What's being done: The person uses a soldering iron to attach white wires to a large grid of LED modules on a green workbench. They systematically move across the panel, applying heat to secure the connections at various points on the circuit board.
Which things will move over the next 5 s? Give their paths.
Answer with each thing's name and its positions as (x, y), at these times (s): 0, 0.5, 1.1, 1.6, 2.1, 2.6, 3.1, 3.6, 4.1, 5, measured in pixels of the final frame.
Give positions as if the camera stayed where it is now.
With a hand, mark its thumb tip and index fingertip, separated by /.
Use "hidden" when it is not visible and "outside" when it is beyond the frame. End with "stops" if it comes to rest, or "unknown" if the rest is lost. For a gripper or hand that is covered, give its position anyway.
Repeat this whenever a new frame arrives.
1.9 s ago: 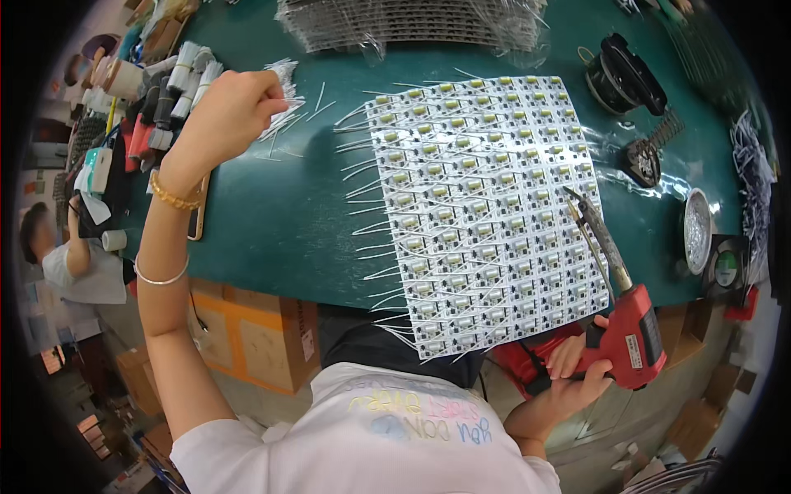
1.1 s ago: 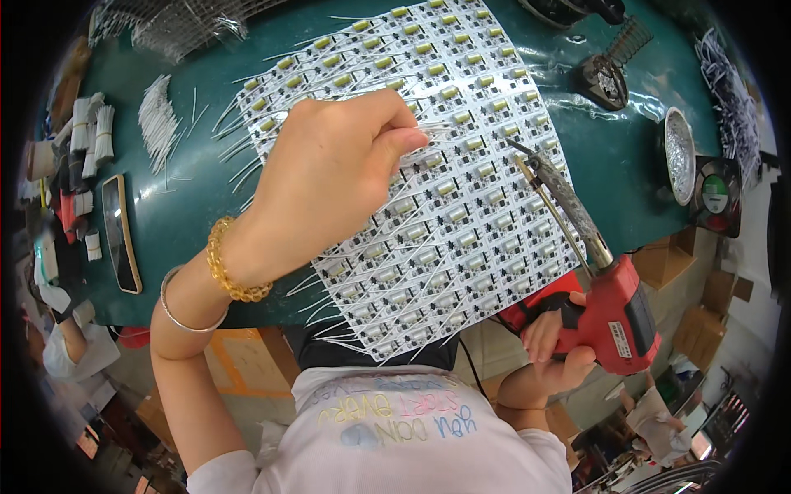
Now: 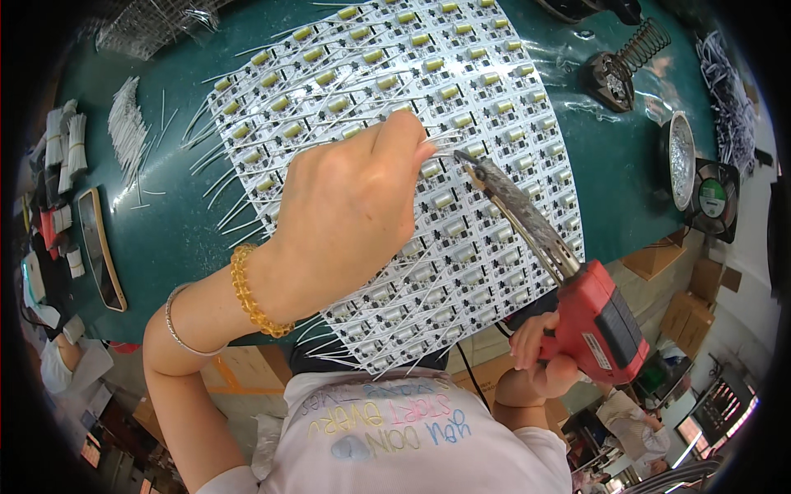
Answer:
red soldering gun: (590, 306) (598, 310) (577, 316) (585, 320) (575, 313) (582, 317) (597, 328) (578, 327) (582, 328) (596, 334)
small bunch of white wires: (440, 143) (439, 144) (443, 169) (447, 170) (446, 169) (447, 169) (453, 176) (447, 173) (447, 171) (455, 195)
right hand: (570, 368)/(550, 300) (566, 374)/(560, 296) (547, 381)/(543, 310) (555, 377)/(545, 308) (535, 375)/(545, 301) (566, 383)/(551, 298) (572, 387)/(557, 310) (552, 388)/(542, 322) (561, 394)/(547, 316) (565, 405)/(550, 322)

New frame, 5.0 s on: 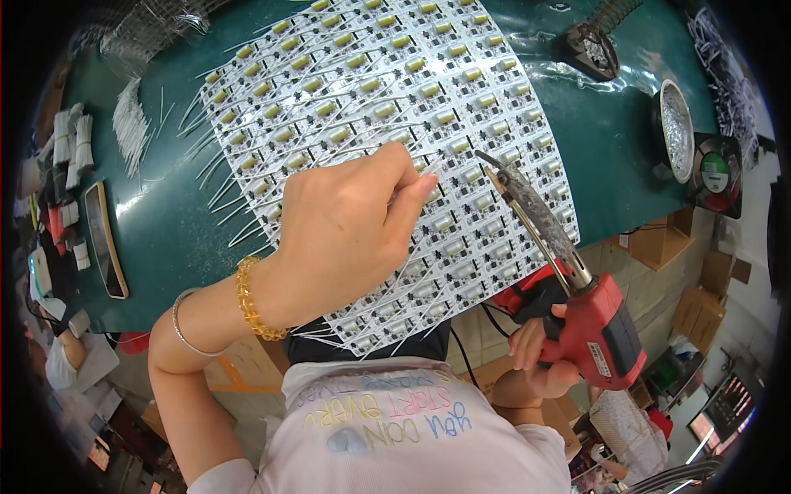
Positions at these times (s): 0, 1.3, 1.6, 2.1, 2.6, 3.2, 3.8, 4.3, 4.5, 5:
red soldering gun: (596, 315) (582, 318) (593, 324) (578, 327) (580, 330) (577, 326) (592, 330) (597, 331) (592, 333) (570, 330)
small bunch of white wires: (433, 167) (431, 171) (395, 181) (437, 175) (440, 177) (436, 173) (442, 192) (431, 209) (447, 200) (445, 197)
left hand: (417, 184)/(401, 194) (415, 190)/(397, 197) (386, 183)/(383, 183) (423, 186)/(410, 187) (425, 186)/(413, 188) (423, 183)/(411, 184) (408, 185)/(410, 187) (403, 211)/(401, 216) (428, 209)/(424, 221) (425, 205)/(421, 217)
right hand: (565, 393)/(546, 303) (557, 388)/(546, 304) (564, 381)/(557, 307) (553, 386)/(545, 314) (557, 402)/(542, 327) (545, 389)/(547, 305) (554, 388)/(554, 314) (567, 397)/(554, 315) (562, 411)/(545, 328) (557, 383)/(542, 316)

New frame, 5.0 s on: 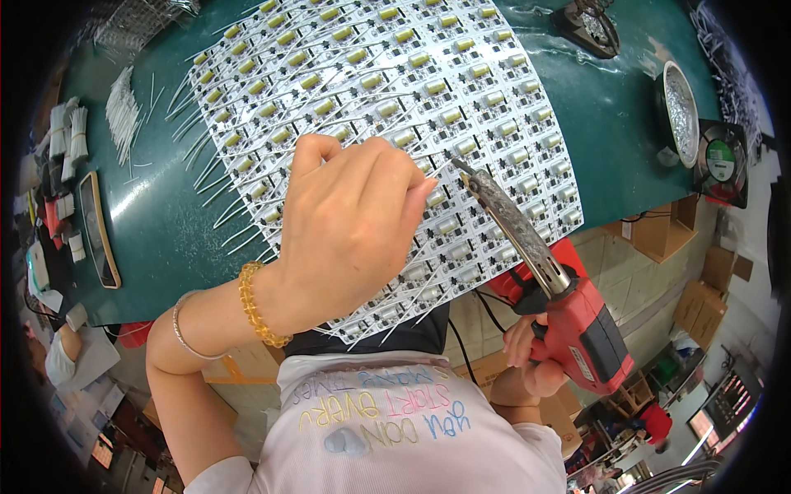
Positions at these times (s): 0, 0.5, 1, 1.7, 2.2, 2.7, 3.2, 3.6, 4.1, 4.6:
red soldering gun: (573, 320) (573, 324) (590, 330) (573, 330) (572, 331) (574, 328) (572, 327) (572, 328) (586, 333) (591, 331)
small bunch of white wires: (438, 172) (436, 172) (437, 174) (440, 182) (441, 182) (440, 181) (440, 181) (440, 181) (382, 190) (440, 203)
left hand: (417, 182)/(411, 193) (415, 181)/(410, 193) (404, 184)/(411, 180) (422, 190)/(409, 192) (422, 186)/(406, 191) (423, 185)/(403, 189) (423, 185)/(403, 189) (421, 185)/(405, 186) (358, 195)/(362, 179) (415, 218)/(407, 216)
right hand: (559, 376)/(544, 304) (532, 345)/(536, 327) (559, 394)/(550, 306) (544, 387)/(542, 324) (556, 390)/(546, 309) (546, 388)/(548, 308) (541, 384)/(547, 307) (550, 394)/(549, 306) (557, 391)/(553, 309) (564, 390)/(555, 308)

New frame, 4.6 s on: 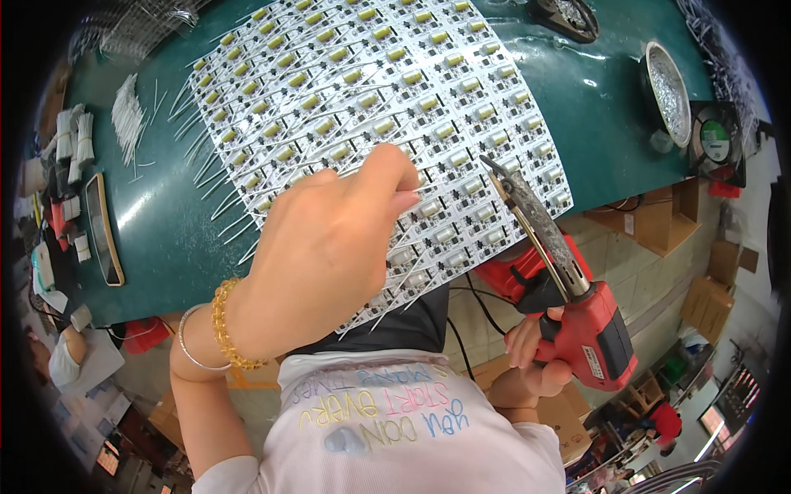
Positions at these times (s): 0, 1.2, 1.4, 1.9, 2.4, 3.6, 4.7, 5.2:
red soldering gun: (591, 320) (568, 326) (566, 325) (565, 323) (581, 323) (548, 223) (586, 338) (559, 320)
white LED module panel: (377, 107) (377, 107) (377, 107) (377, 107) (377, 107) (342, 97) (366, 109) (366, 109)
small bunch of white wires: hidden hidden hidden hidden hidden (139, 119) (420, 155) (409, 158)
left hand: (400, 205)/(391, 202) (414, 199)/(405, 213) (415, 199)/(407, 213) (417, 198)/(408, 212) (414, 196)/(405, 213) (134, 123)/(130, 120) (396, 162)/(383, 164) (389, 164)/(383, 167)
right hand: (564, 381)/(553, 298) (546, 353)/(543, 330) (541, 352)/(539, 322) (548, 382)/(545, 300) (557, 398)/(538, 328) (487, 268)/(506, 197) (549, 399)/(555, 301) (512, 379)/(524, 309)

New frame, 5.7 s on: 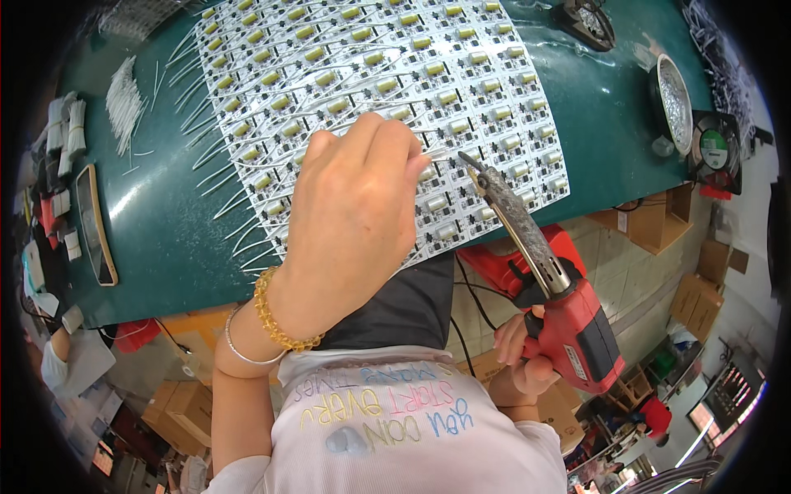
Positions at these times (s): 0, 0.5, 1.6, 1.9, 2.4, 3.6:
red soldering gun: (570, 319) (589, 326) (564, 329) (605, 366) (575, 341) (568, 342)
small bunch of white wires: (435, 154) (445, 191) (442, 177) (427, 167) (451, 188) (451, 187)
left hand: (414, 160)/(409, 162) (409, 188)/(402, 199) (431, 187)/(422, 203) (404, 173)/(398, 180) (432, 194)/(424, 197) (433, 196)/(422, 202)
right hand: (548, 375)/(535, 296) (555, 381)/(548, 298) (540, 379)/(532, 306) (561, 352)/(560, 334) (539, 397)/(544, 320) (541, 382)/(532, 321)

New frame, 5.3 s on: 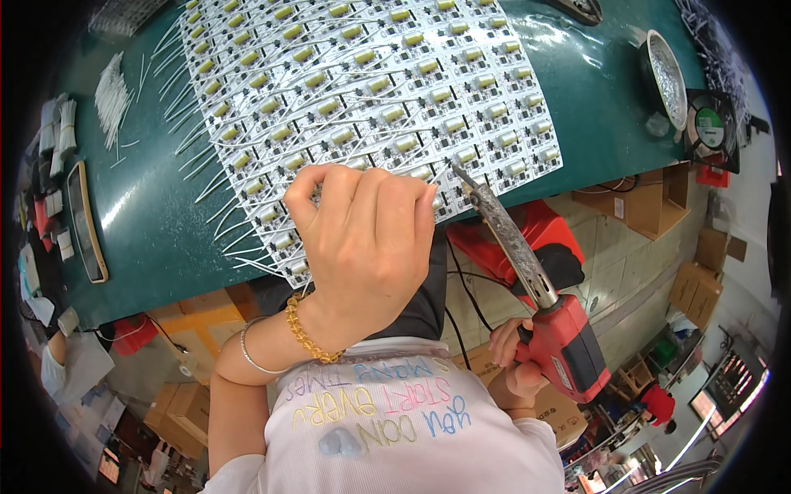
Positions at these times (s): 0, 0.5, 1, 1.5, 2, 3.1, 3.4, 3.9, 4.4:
red soldering gun: (559, 332) (559, 331) (562, 330) (555, 326) (563, 330) (553, 333) (559, 335) (598, 301) (621, 266)
right hand: (502, 374)/(517, 310) (543, 350)/(523, 307) (519, 364)/(521, 309) (541, 348)/(520, 304) (523, 374)/(527, 304) (540, 355)/(519, 318) (537, 387)/(530, 313) (556, 344)/(572, 270) (579, 302)/(584, 288)

